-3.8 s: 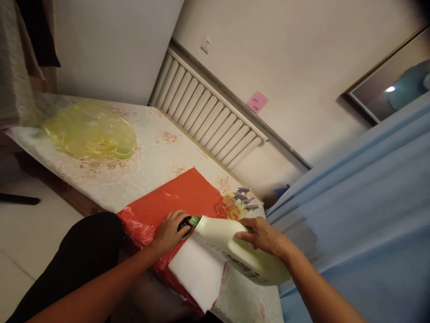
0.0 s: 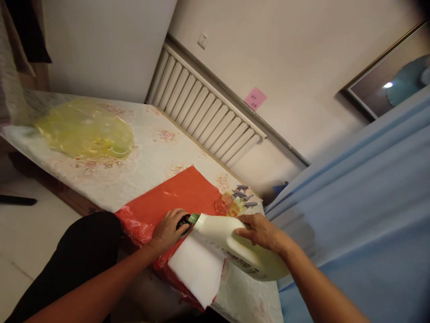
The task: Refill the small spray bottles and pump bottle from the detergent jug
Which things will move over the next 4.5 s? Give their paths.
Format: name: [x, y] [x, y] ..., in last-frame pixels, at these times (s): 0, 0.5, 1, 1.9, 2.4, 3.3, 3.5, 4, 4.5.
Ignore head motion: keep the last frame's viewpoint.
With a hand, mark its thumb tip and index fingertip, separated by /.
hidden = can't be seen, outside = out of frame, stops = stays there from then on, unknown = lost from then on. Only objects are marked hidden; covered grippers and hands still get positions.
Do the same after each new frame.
white detergent jug: [239, 245] [238, 245] [239, 245] [239, 246] [229, 224] [219, 202] [200, 186] [194, 185] [188, 183]

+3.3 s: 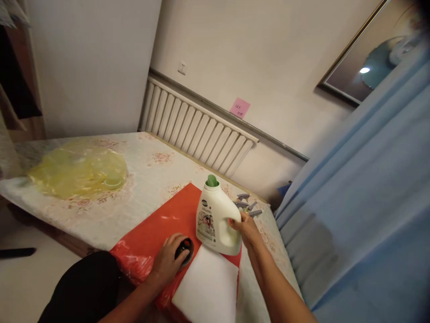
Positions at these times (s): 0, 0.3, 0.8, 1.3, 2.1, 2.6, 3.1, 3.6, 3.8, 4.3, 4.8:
white detergent jug: [217, 220] [197, 205] [191, 204] [186, 204] stops
black pump head with tube: hidden hidden [231, 242] [233, 242] [233, 245] [227, 270] [219, 275] [209, 249] [198, 241] [187, 242] [193, 242]
right hand: [233, 223]/[231, 218] [211, 213]/[209, 207] unknown

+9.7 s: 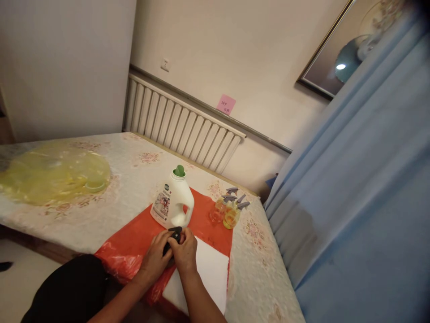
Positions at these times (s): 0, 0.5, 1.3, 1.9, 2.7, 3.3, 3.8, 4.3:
white detergent jug: [173, 200] [173, 200] [173, 200] [173, 200] [173, 200] [172, 202] [183, 187] [179, 206]
dark green pump bottle: [169, 248] [169, 248] [170, 247] [210, 233] [223, 228] stops
black pump head with tube: [176, 232] [176, 232] [181, 231] [228, 222] [232, 216] stops
left hand: [172, 244]/[176, 232] [172, 243]/[175, 233] [168, 246]/[164, 229] [162, 260]/[165, 255] [162, 275]/[165, 279] [140, 262]/[143, 254] [132, 264]/[135, 254] [133, 263]/[136, 254]
right hand: [172, 239]/[176, 237] [173, 241]/[175, 240] [176, 240]/[179, 235] [221, 224]/[224, 228] [233, 222]/[233, 221] [183, 211]/[186, 209] [193, 189]/[195, 189] [195, 213]/[195, 208]

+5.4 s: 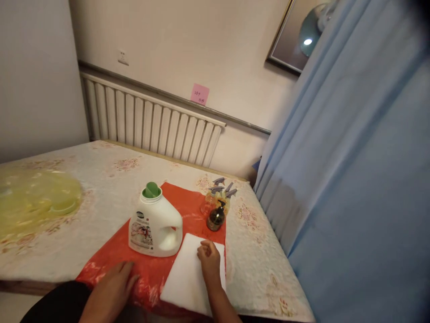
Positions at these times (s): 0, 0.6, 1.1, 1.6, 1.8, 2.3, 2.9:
left hand: [134, 272]/[135, 266] [190, 263]/[190, 240] [183, 261]/[186, 236] [183, 262]/[185, 237] [182, 262]/[186, 237] [182, 261]/[185, 237] [180, 266]/[184, 242]
right hand: [201, 247]/[200, 243] [209, 267]/[213, 244] [209, 268]/[215, 238] [209, 267]/[214, 240] [208, 267]/[213, 240] [208, 268]/[213, 241] [206, 265]/[207, 242]

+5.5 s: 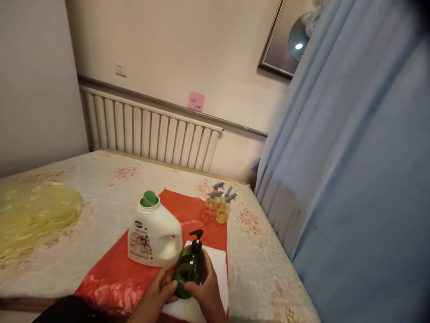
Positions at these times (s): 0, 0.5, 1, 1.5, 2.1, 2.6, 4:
dark green pump bottle: [188, 272] [182, 288] [172, 307] [172, 309] stops
black pump head with tube: [197, 240] [186, 249] [174, 263] [173, 265] [169, 266] hidden [146, 251]
left hand: [177, 276]/[179, 265] [171, 275]/[173, 252] [175, 284]/[177, 267] [170, 285]/[178, 265] [169, 290]/[178, 268] unknown
right hand: [184, 286]/[198, 248] [173, 309]/[187, 259] outside/[173, 270] outside/[175, 271] outside/[176, 272] outside/[174, 276] outside/[179, 275]

